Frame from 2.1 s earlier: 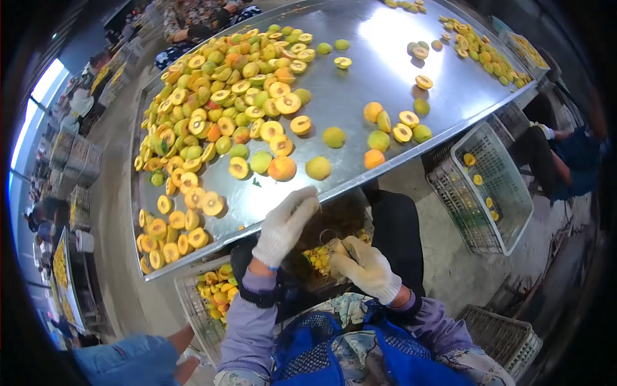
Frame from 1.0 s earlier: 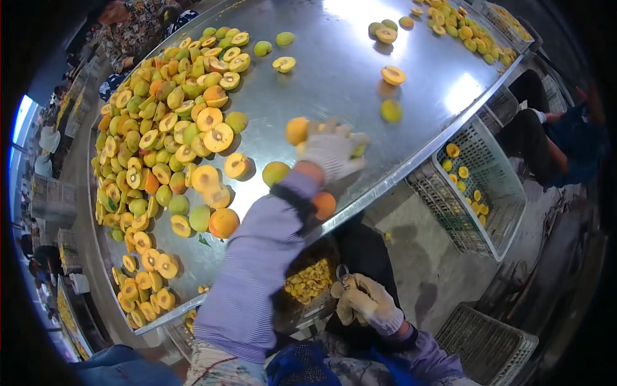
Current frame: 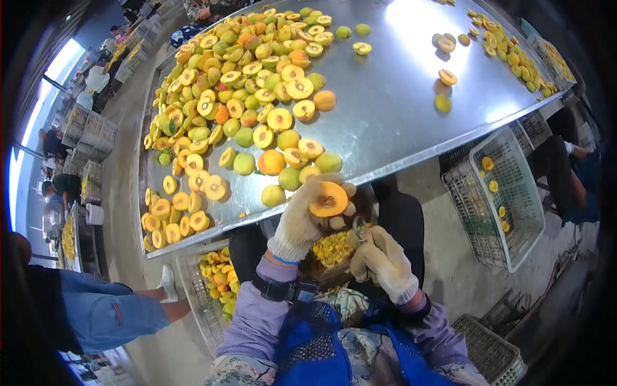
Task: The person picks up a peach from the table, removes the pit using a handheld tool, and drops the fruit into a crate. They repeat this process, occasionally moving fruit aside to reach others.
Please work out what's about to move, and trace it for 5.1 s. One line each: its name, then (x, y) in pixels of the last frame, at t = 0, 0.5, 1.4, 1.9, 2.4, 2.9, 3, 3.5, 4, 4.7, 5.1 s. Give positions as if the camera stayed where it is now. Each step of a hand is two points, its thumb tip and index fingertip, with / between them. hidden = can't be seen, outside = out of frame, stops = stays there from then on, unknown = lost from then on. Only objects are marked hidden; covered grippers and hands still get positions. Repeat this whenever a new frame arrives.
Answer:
metal loop pitting tool: (360, 230) (318, 266) (309, 300) (320, 299) (316, 264) (310, 256) (307, 256) (301, 253) (303, 262) (324, 265) (316, 271)
small orange peach half: (328, 199) (304, 253) (309, 290) (311, 280) hidden hidden hidden hidden hidden hidden hidden
yellow-green peach half: (273, 196) (273, 196) (273, 196) (273, 196) (273, 196) (271, 191) (272, 189) (280, 218) (297, 252) (316, 256) (317, 257)
left hand: (319, 185)/(340, 177) (278, 238)/(309, 217) (290, 278)/(313, 258) (285, 243)/(322, 247) (220, 249)/(210, 240) (278, 189)/(270, 177) (283, 197)/(270, 180) (243, 195)/(289, 190) (265, 230)/(302, 219) (308, 242)/(323, 233) (303, 240)/(325, 232)
right hand: (364, 244)/(358, 245) (319, 284)/(334, 280) (310, 318)/(306, 328) (332, 317)/(322, 324) (330, 279)/(325, 303) (315, 274)/(314, 287) (311, 275)/(312, 287) (301, 271)/(308, 277) (298, 282)/(304, 277) (327, 283)/(320, 291) (323, 279)/(317, 308)

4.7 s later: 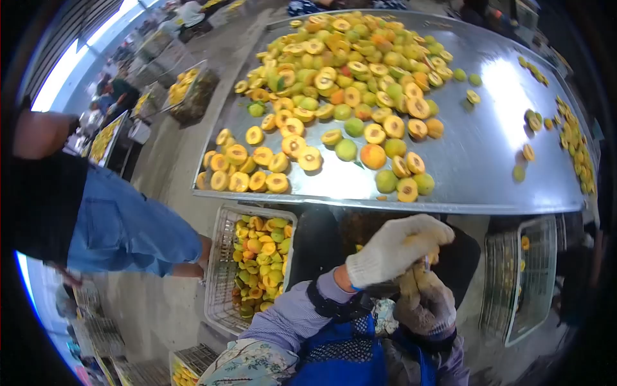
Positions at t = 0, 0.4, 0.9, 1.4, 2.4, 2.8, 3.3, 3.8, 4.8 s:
metal loop pitting tool: (424, 264) (422, 266) (422, 272) (422, 278) (407, 255) (411, 246) (408, 255) (425, 265) (426, 286)
yellow-green peach half: (430, 253) (433, 254) (437, 253) (442, 257) hidden hidden hidden hidden hidden
green peach half: (387, 181) (387, 181) (387, 181) (387, 181) (391, 179) (402, 210) (416, 242) (437, 250) (434, 262)
left hand: (435, 238)/(442, 236) (433, 234)/(440, 236) (450, 245)/(457, 232) (444, 230)/(460, 245) (395, 188)/(393, 165) (391, 184)/(413, 191) (410, 221)/(424, 220) (439, 231)/(445, 226) (449, 267)/(462, 251)
right hand: (424, 281)/(407, 288) (426, 275)/(411, 300) (432, 282)/(423, 305) (437, 298)/(421, 315) (409, 266)/(399, 288) (406, 258)/(405, 268) (399, 271)/(399, 265) (426, 276)/(414, 292) (423, 288)/(411, 299)

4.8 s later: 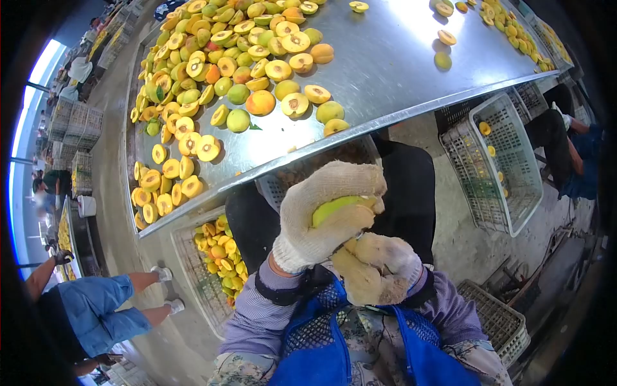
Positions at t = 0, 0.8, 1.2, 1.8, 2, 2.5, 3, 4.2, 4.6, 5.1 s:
metal loop pitting tool: (358, 234) (358, 224) (322, 224) (354, 182) (348, 188) (354, 207) (350, 208) (352, 211) (339, 218) (355, 215)
green peach half: (339, 209) (282, 199) hidden hidden hidden hidden hidden hidden hidden hidden
yellow peach half with pit: (335, 127) (335, 127) (335, 127) (329, 149) (336, 166) (354, 190) (349, 200) (318, 196) (336, 208) (335, 212)
left hand: (360, 210)/(372, 180) (253, 173)/(281, 161) (295, 158)/(276, 141) (328, 144)/(335, 128) (322, 152)/(336, 138) (336, 179)/(352, 161) (319, 174)/(347, 161) (314, 190)/(325, 161) (307, 198)/(328, 172) (331, 235)/(323, 155)
right hand: (355, 237)/(346, 257) (372, 252)/(368, 272) (328, 242)/(334, 270) (350, 202)/(353, 220) (343, 208)/(351, 224) (346, 231)/(347, 245) (345, 227)/(347, 244) (347, 239)/(347, 246) (329, 245)/(328, 242) (350, 240)/(353, 264)

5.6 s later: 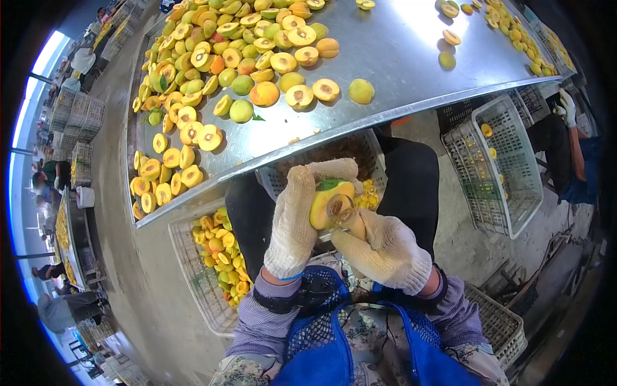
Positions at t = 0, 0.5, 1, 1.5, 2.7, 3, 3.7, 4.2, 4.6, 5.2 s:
metal loop pitting tool: (339, 215) (337, 232) (352, 228) (365, 230) (331, 200) (343, 189) (339, 189) (360, 220) (368, 229) (358, 259)
yellow peach half with pit: (332, 204) (337, 217) (332, 204) (346, 204) hidden hidden hidden hidden hidden hidden
pale yellow peach half with pit: (299, 96) (299, 96) (299, 96) (299, 96) (299, 96) (304, 93) (341, 171) hidden hidden hidden
left hand: (293, 167)/(342, 168) (340, 169)/(366, 195) (347, 192)/(360, 180) (375, 200)/(388, 186) (244, 174)/(239, 162) (311, 98)/(292, 89) (317, 152)/(342, 148) (357, 186)/(360, 157) (374, 195)/(377, 175) (369, 236)/(387, 226)
right hand: (336, 242)/(338, 238) (336, 258)/(339, 259) (345, 243)/(349, 274) (365, 247)/(347, 258) (333, 224)/(336, 245) (343, 207)/(349, 235) (334, 210)/(342, 223) (351, 231)/(354, 251) (358, 245)/(354, 262) (360, 268)/(353, 294)

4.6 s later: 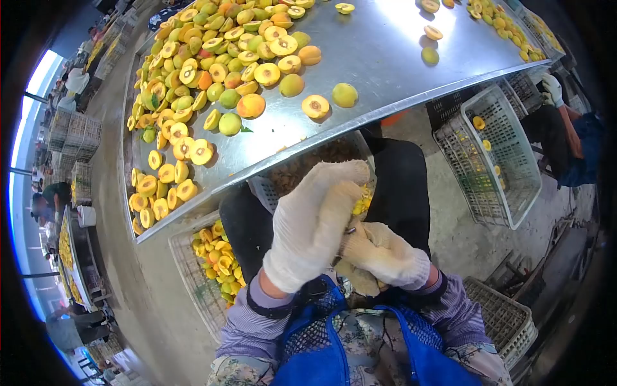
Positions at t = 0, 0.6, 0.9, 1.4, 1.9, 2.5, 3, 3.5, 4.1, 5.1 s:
metal loop pitting tool: (350, 230) (341, 260) (306, 262) (299, 286) (277, 278) (301, 296) (313, 225) (331, 188) (315, 185) (282, 211)
pale yellow peach half with pit: hidden hidden (295, 267) (253, 295) (250, 293) (293, 320) hidden hidden hidden hidden
golden peach half with pit: (315, 106) (315, 106) (315, 106) (315, 106) (315, 106) (315, 106) (315, 106) (306, 118) (284, 145) (262, 200)
left hand: (350, 195)/(354, 175) (344, 236)/(364, 225) (291, 232)/(318, 229) (284, 274)/(305, 266) (247, 264)/(276, 257) (262, 262)/(309, 257) (202, 219)/(207, 215) (318, 98)/(314, 96) (297, 151)/(294, 131) (227, 184)/(263, 163)
right hand: (340, 246)/(339, 264) (344, 269)/(340, 296) (304, 283)/(311, 304) (299, 289)/(303, 315) (284, 284)/(280, 303) (307, 296)/(317, 324) (321, 248)/(329, 273) (331, 216)/(334, 225) (313, 202)/(319, 213) (281, 239)/(296, 238)

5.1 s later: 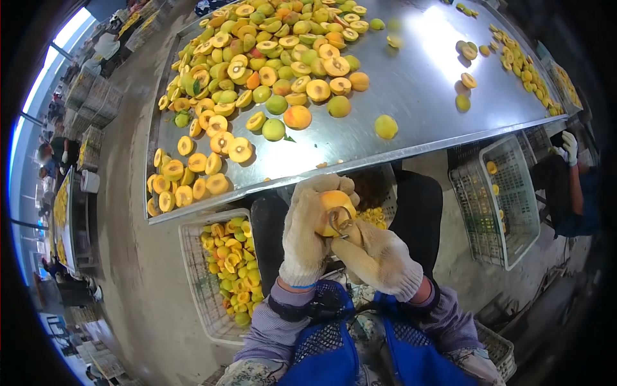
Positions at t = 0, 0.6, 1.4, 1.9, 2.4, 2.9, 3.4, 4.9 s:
metal loop pitting tool: (339, 224) (363, 239) (373, 240) (349, 218) (346, 213) (345, 215) (360, 234) (381, 224)
golden peach half with pit: (335, 212) (371, 219) (313, 211) hidden hidden hidden hidden hidden
large orange peach half: (297, 118) (297, 118) (297, 118) (302, 118) (332, 161) (332, 202) (349, 212) (374, 205)
left hand: (304, 192)/(332, 179) (360, 205)/(375, 197) (290, 184)/(313, 184) (314, 128)/(304, 107) (323, 148)/(334, 137) (313, 179)/(323, 168) (354, 213)/(355, 186) (391, 196)/(390, 177)
right hand: (337, 248)/(344, 249) (358, 254)/(361, 279) (381, 273)/(377, 283) (349, 232)/(354, 253) (346, 228)/(352, 245) (342, 236)/(347, 243) (354, 246)/(356, 262) (385, 239)/(385, 260)

